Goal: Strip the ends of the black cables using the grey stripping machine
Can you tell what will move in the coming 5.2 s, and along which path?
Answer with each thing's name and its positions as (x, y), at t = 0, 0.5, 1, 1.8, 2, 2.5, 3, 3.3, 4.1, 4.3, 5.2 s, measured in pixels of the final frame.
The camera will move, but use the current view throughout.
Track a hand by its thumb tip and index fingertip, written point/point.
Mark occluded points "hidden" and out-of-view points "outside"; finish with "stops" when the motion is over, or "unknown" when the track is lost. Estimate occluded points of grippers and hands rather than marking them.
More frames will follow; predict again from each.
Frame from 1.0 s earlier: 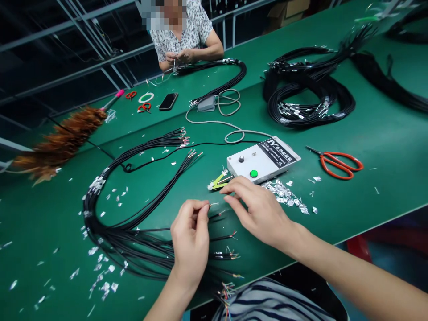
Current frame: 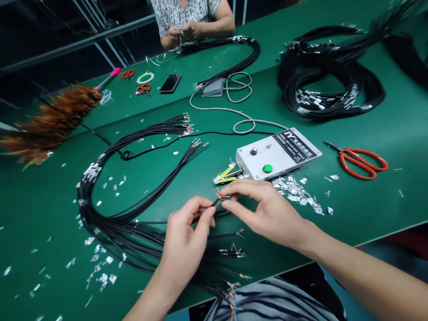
black cable: (155, 223) (153, 225) (157, 228) (157, 225) (157, 222) (159, 219) (164, 218) (166, 217) (164, 220) (155, 223) (181, 173)
left hand: (214, 207)/(217, 212) (210, 210)/(212, 216) (223, 203)/(222, 199) (214, 192)/(210, 194) (215, 190)/(210, 192) (211, 184)/(208, 187) (212, 178)/(209, 181) (213, 178)/(210, 180) (213, 178)/(210, 181) (206, 181)/(203, 183) (174, 176)/(177, 178)
right hand: (222, 200)/(218, 198) (220, 200)/(217, 203) (222, 201)/(219, 209) (235, 234)/(227, 240) (227, 202)/(224, 200) (228, 176)/(226, 173) (229, 172)/(232, 176) (229, 173)/(232, 176) (283, 181)/(275, 189) (280, 179)/(274, 186) (257, 196)/(247, 194)

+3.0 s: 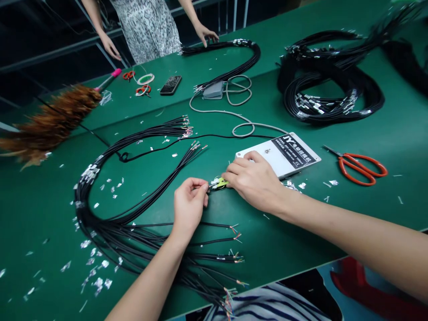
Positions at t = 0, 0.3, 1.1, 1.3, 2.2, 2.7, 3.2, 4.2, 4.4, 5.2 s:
black cable: (160, 224) (162, 223) (160, 226) (151, 229) (178, 177) (169, 192) stops
black cable: hidden hidden hidden hidden (187, 223) (151, 233) (145, 237) (153, 233) (151, 233) (156, 228)
left hand: (210, 183)/(207, 186) (211, 183)/(208, 184) (211, 183)/(208, 186) (204, 185)/(201, 188) (172, 180)/(175, 182) (213, 197)/(218, 196) (212, 217)/(217, 219) (227, 221)/(231, 213) (222, 213)/(221, 214) (207, 188)/(204, 193)
right hand: (227, 176)/(230, 181) (227, 177)/(230, 180) (280, 187)/(273, 195) (277, 185)/(272, 192) (254, 203)/(244, 200) (250, 199)/(240, 189) (239, 219)/(221, 206) (221, 219)/(221, 220) (223, 217)/(225, 221) (226, 179)/(227, 178)

